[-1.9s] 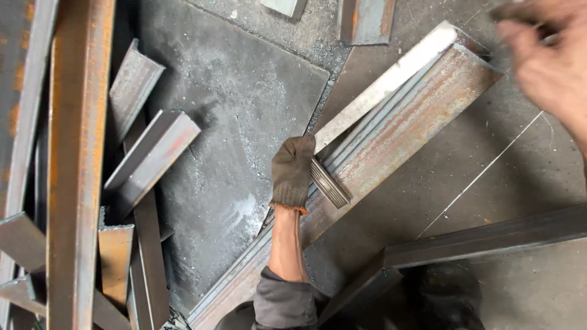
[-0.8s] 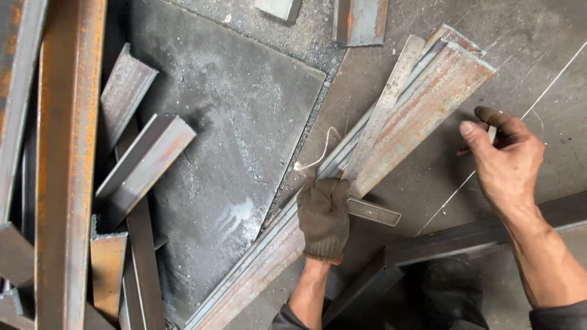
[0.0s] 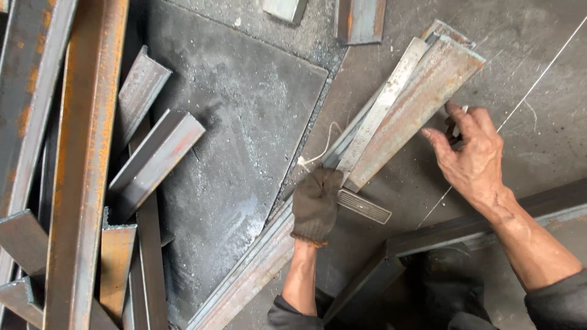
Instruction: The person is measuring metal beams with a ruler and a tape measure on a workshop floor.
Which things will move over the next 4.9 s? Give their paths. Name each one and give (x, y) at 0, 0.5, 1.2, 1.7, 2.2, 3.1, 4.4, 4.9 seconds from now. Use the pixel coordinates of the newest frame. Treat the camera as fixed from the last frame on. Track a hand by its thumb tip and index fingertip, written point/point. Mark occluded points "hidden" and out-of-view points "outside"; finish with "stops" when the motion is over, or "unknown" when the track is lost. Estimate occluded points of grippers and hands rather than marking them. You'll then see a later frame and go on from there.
steel try square ruler: (371, 126) (361, 116) (359, 117) (357, 115) (359, 114) (357, 116) (352, 118) (353, 119)
white chalk stick: (460, 121) (454, 84) (446, 29) (447, 28) (449, 24) (449, 24) (437, 34) (435, 38)
left hand: (340, 175)/(335, 181) (322, 155)/(321, 161) (323, 155)/(320, 160) (321, 156)/(318, 160) (321, 157)/(319, 167) (318, 157)/(315, 165) (316, 155)/(309, 172) (317, 156)/(311, 167)
right hand: (427, 134)/(450, 108) (487, 98)/(486, 84) (441, 43)/(440, 38) (439, 49)/(437, 44) (441, 45)/(441, 41) (436, 53)/(441, 49) (427, 61)/(427, 53) (425, 62)/(427, 56)

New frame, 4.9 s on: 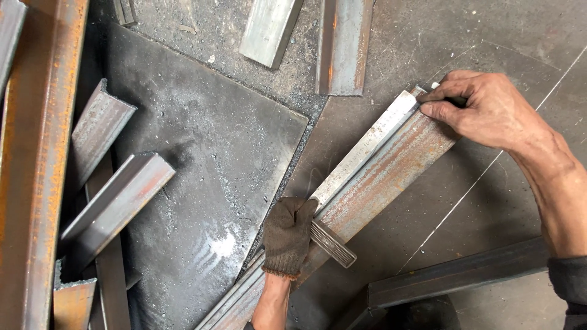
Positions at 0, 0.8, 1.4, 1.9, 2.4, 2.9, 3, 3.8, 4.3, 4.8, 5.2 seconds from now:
steel try square ruler: (353, 163) (351, 161) (351, 161) (349, 155) (355, 150) (358, 148) (358, 147) (359, 142) stops
white chalk stick: (436, 87) (434, 85) (434, 85) (434, 76) (451, 76) (440, 86) (438, 87) (422, 102) stops
left hand: (316, 202)/(310, 212) (314, 201)/(308, 213) (316, 200)/(307, 213) (310, 199)/(309, 208) (319, 193)/(316, 202) (323, 191)/(316, 201) (323, 190)/(316, 199) (324, 187)/(316, 195) stops
right hand: (426, 110)/(427, 104) (426, 109)/(425, 103) (426, 109)/(426, 104) (426, 102)/(426, 98) (446, 98)/(435, 89) (442, 94)/(433, 87) (450, 96)/(436, 88) (430, 105)/(428, 97) (435, 104)/(429, 97) (428, 106)/(427, 99) (424, 105)/(425, 98)

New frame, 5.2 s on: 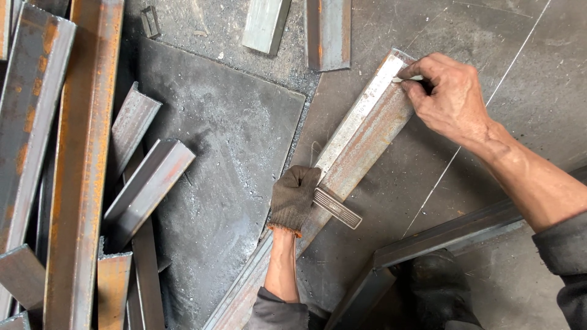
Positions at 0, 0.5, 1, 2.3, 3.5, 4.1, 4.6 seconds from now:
white chalk stick: (406, 79) (406, 80) (410, 74) (413, 65) (408, 69) (405, 75) (404, 75)
right hand: (406, 84)/(407, 78) (405, 84)/(405, 77) (407, 77)/(412, 72) (416, 68)/(411, 64) (410, 73)/(406, 67) (404, 78)/(403, 74) (404, 77)/(403, 73)

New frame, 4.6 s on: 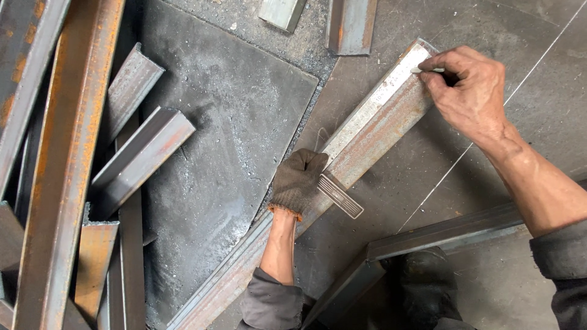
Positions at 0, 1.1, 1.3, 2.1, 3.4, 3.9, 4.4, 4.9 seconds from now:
white chalk stick: (427, 71) (422, 74) (422, 75) (443, 79) (441, 51) (440, 53) (446, 55) (445, 56)
left hand: (327, 158)/(319, 165) (326, 157)/(320, 164) (327, 157)/(320, 165) (325, 156)/(318, 163) (326, 155)/(319, 165) (326, 161)/(321, 170) (329, 170)/(324, 176) (334, 168)/(326, 174)
right hand: (427, 73)/(427, 69) (427, 79)/(425, 75) (431, 78)/(425, 75) (450, 84)/(443, 80) (441, 53)/(437, 47) (449, 54)/(446, 49) (458, 56)/(453, 52) (457, 54)/(453, 52)

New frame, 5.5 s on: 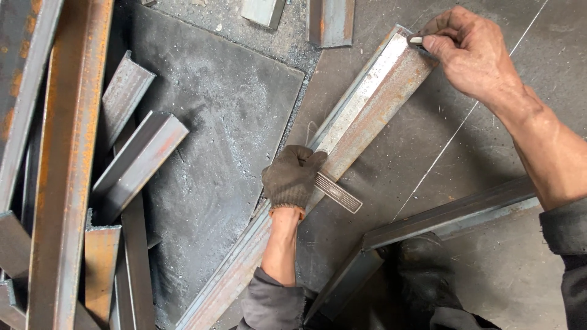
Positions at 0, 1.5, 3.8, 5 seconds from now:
steel try square ruler: (352, 107) (545, 99) hidden hidden
bent welded angle-iron frame: (459, 210) (459, 210) outside hidden
left hand: (327, 155)/(314, 166) (462, 68)/(483, 66) (546, 16)/(494, 23) outside
right hand: (428, 41)/(426, 38) (441, 185)/(460, 173) outside outside

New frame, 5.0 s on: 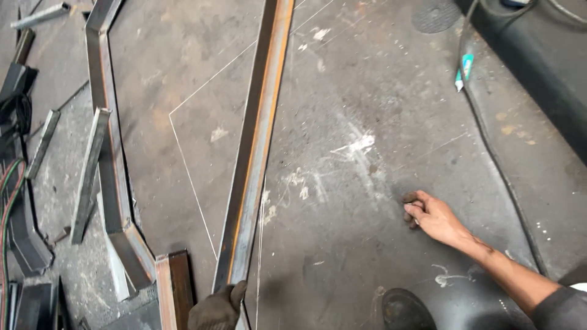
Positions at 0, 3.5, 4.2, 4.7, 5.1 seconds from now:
bent welded angle-iron frame: (257, 138) (262, 204) stops
white tape measure: hidden hidden (313, 221) (232, 295) (225, 280)
left hand: (248, 289)/(238, 289) (338, 246)/(326, 233) (305, 266)/(309, 246) (228, 268)/(236, 259) (217, 293)/(229, 290)
right hand: (409, 204)/(405, 200) (419, 86)/(417, 86) (429, 256)/(428, 241) unknown

